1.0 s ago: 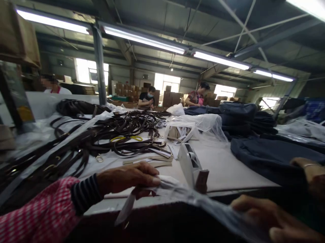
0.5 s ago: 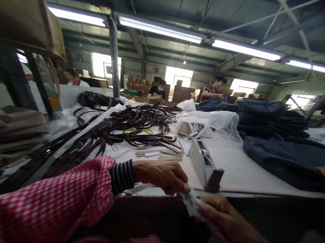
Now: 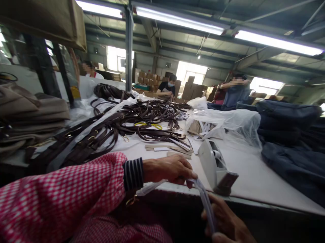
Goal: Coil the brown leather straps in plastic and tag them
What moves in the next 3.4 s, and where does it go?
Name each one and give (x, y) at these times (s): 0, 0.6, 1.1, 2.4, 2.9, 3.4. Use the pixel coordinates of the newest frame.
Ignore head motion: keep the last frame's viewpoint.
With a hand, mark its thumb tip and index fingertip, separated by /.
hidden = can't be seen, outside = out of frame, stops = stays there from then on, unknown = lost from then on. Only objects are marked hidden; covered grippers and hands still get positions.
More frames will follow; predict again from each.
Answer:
brown leather strap in plastic sleeve: (202, 192) (198, 196) (182, 184) (186, 208) (174, 178) (163, 188)
left hand: (207, 182)/(191, 188) (177, 212)/(172, 219) (163, 189)/(156, 195) (146, 219)/(144, 222) (170, 141)/(174, 143) (171, 164)/(178, 162)
right hand: (207, 220)/(202, 188) (226, 189)/(215, 174) (209, 186)/(201, 176) (227, 206)/(210, 190) (179, 190)/(173, 200) (169, 197)/(162, 216)

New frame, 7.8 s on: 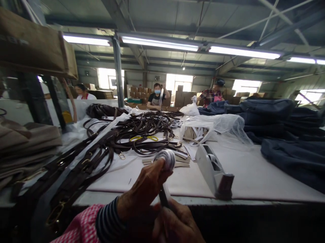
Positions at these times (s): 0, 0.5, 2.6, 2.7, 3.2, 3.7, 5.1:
brown leather strap in plastic sleeve: (166, 163) (162, 195) (161, 173) (159, 171) (158, 188) (157, 183) (155, 179)
left hand: (170, 170)/(169, 171) (159, 208)/(154, 206) (157, 161)/(157, 166) (159, 175)/(158, 171) (150, 194)/(156, 186) (148, 194)/(158, 187) (153, 186)/(153, 186)
right hand: (164, 204)/(156, 216) (185, 212)/(182, 201) (172, 179)/(168, 177) (173, 175)/(167, 172) (162, 196)/(159, 180) (168, 181)/(161, 182) (159, 175)/(154, 175)

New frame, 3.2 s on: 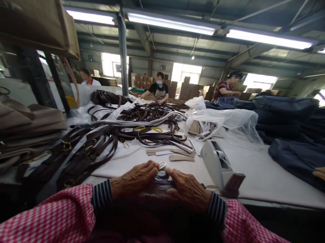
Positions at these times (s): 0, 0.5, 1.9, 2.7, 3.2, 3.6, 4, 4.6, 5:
brown leather strap in plastic sleeve: (162, 180) (161, 175) (159, 170) (155, 165) (153, 155) (146, 157) (149, 162) (153, 171) (155, 170)
beige paper tag strip: (181, 159) (181, 159) (181, 159) (181, 159) (181, 159) (178, 154) (192, 173) (176, 192) (163, 199)
left hand: (154, 184)/(160, 178) (152, 184)/(162, 179) (157, 177)/(157, 177) (153, 176)/(154, 175) (153, 158)/(149, 163) (145, 150)/(148, 154) (147, 154)/(152, 154) (153, 164)/(153, 168) (159, 169)/(155, 174)
right hand: (167, 188)/(164, 172) (173, 174)/(165, 174) (164, 167)/(158, 167) (163, 156)/(159, 151) (183, 158)/(182, 161) (184, 156)/(182, 161) (182, 162)/(177, 165) (160, 185)/(161, 188) (164, 185)/(156, 183)

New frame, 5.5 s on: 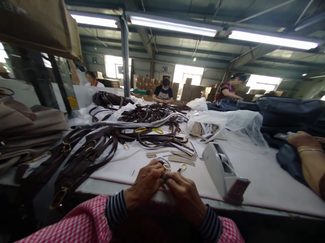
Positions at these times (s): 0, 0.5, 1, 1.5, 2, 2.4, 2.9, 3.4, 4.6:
brown leather strap in plastic sleeve: (165, 172) (161, 175) (163, 176) (160, 171) (159, 176) (155, 177) (161, 174) (156, 164) (161, 164)
beige paper tag strip: (164, 185) (162, 176) hidden hidden hidden hidden (191, 181) (185, 162) hidden
left hand: (162, 179)/(165, 182) (164, 171)/(165, 168) (165, 168)/(164, 170) (164, 180)/(165, 178) (160, 184)/(163, 182) (161, 179)/(159, 180) (166, 171)/(161, 175) (161, 167)/(157, 162) (166, 167)/(162, 166)
right hand: (167, 184)/(164, 187) (168, 175)/(165, 175) (164, 176)/(164, 175) (164, 174)/(162, 178) (163, 176)/(162, 180) (168, 180)/(164, 184) (173, 192)/(164, 165) (244, 172)/(244, 181) (220, 198)/(224, 210)

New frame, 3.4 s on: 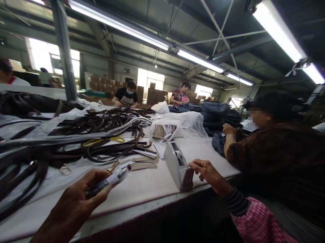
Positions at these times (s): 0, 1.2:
right hand: (190, 162)/(191, 169) (172, 192)/(178, 201)

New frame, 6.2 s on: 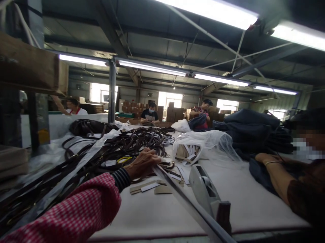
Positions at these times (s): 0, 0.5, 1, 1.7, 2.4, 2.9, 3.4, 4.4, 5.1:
brown leather strap in plastic sleeve: (185, 201) (174, 209) (181, 230) outside outside (167, 237) (196, 225) (188, 206) (191, 196)
left hand: (153, 166)/(155, 168) (161, 168)/(154, 174) outside/(158, 224) (166, 239)/outside outside/(167, 241) (162, 214)/(157, 222) (189, 209)/(174, 224) (165, 197)/(157, 205) unknown

